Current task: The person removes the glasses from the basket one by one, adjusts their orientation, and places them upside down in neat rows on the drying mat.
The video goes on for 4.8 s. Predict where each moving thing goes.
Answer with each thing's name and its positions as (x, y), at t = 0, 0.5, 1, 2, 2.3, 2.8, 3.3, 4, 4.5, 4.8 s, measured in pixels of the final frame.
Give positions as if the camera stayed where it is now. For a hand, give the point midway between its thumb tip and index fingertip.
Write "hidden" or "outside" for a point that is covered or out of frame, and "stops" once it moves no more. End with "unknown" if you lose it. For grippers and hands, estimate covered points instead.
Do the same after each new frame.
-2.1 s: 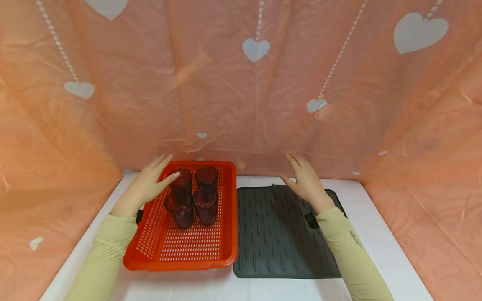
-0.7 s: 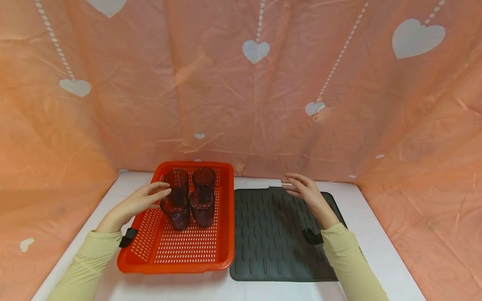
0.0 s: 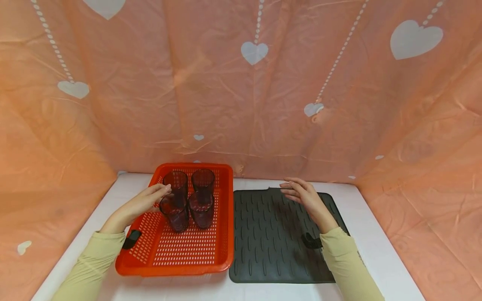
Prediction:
dark purple translucent glass: (175, 214) (175, 214) (175, 214) (172, 214) (170, 213) (163, 204) (158, 192) (172, 183) (190, 181) (199, 181)
left hand: (168, 189) (175, 197) (177, 207) (172, 207) (170, 207) (162, 198) (155, 189) (161, 177) (176, 176) (184, 177)
right hand: (284, 180) (285, 182) (284, 182) (284, 183) (283, 184) (280, 184) (279, 184) (276, 182) (273, 181) (271, 180)

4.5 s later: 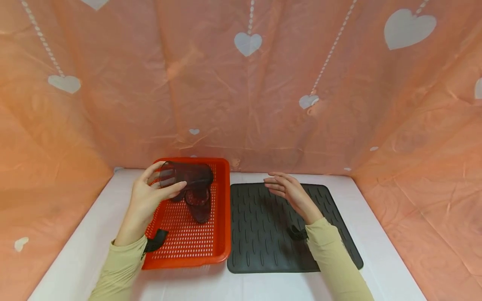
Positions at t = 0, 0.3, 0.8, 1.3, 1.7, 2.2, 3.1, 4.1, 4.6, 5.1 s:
dark purple translucent glass: (186, 176) (195, 176) (210, 176) (219, 175) (227, 177) (237, 176) (246, 172) (257, 172) (268, 175) (279, 181)
left hand: (172, 171) (180, 172) (192, 173) (200, 173) (208, 173) (219, 172) (228, 169) (226, 170) (212, 169) (197, 169)
right hand: (269, 174) (268, 174) (263, 171) (257, 170) (255, 170) (253, 170) (254, 168) (269, 163) (280, 166) (290, 172)

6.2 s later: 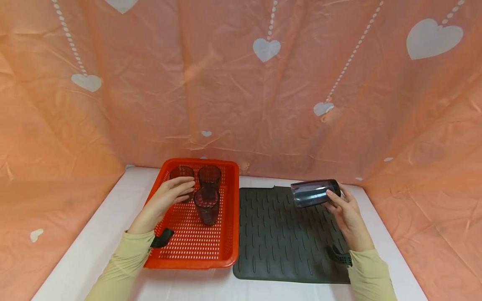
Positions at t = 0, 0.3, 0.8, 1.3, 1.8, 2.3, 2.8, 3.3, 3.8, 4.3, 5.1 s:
dark purple translucent glass: (315, 193) (321, 196) (333, 199) (345, 204) (352, 209) (352, 213) (348, 217) stops
left hand: (190, 180) (192, 182) (193, 185) (197, 186) (197, 186) (197, 186) (198, 187) (203, 193) (205, 194) (207, 194) (209, 197)
right hand: (327, 187) (334, 191) (346, 193) (358, 199) (363, 202) (362, 205) (358, 207) (354, 206) (349, 206) stops

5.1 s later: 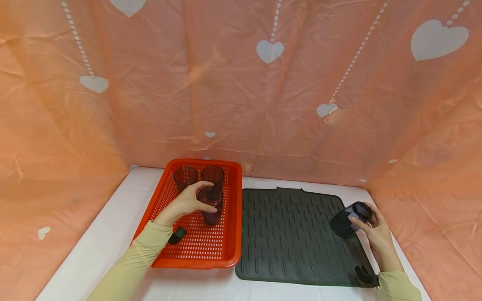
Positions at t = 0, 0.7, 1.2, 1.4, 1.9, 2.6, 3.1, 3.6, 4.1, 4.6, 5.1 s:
dark purple translucent glass: (211, 207) (211, 205) (211, 206) (210, 206) (208, 207) (202, 199) (204, 193) (210, 185) (215, 181) (225, 181) (232, 184)
left hand: (212, 197) (212, 198) (212, 199) (211, 199) (209, 198) (200, 189) (195, 181) (196, 174) (198, 173) (205, 173) (211, 175)

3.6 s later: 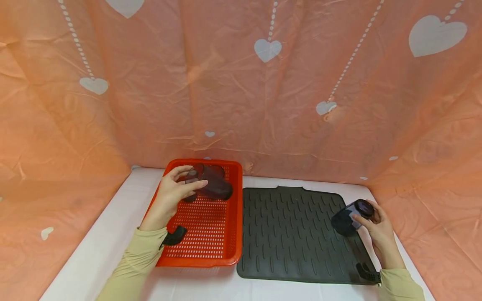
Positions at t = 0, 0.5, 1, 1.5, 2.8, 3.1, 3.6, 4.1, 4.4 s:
dark purple translucent glass: (209, 185) (215, 180) (224, 180) (231, 183) (242, 186) (245, 185) (250, 186) (257, 185) (260, 184)
left hand: (196, 173) (198, 172) (204, 173) (211, 174) (222, 179) (224, 179) (229, 179) (236, 179) (240, 178)
right hand: (356, 207) (357, 207) (357, 205) (358, 203) (365, 186) (358, 180) (341, 176) (319, 177) (306, 177)

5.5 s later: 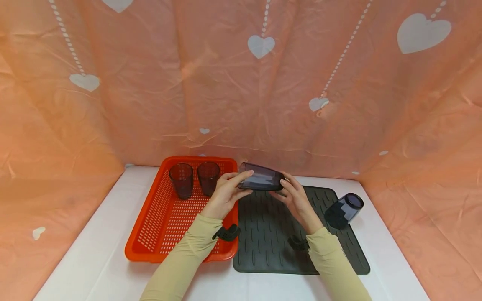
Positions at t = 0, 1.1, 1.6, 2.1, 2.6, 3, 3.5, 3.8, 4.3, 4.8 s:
dark purple translucent glass: (262, 178) (266, 178) (269, 180) (274, 179) (278, 179) (283, 179) (295, 183) (301, 184) (307, 188) (314, 191)
left hand: (242, 174) (245, 173) (251, 176) (251, 174) (247, 172) (238, 169) (220, 168) (212, 166) (197, 164) (185, 163)
right hand: (277, 176) (276, 177) (280, 176) (285, 172) (289, 171) (295, 172) (308, 177) (312, 178) (320, 182) (327, 184)

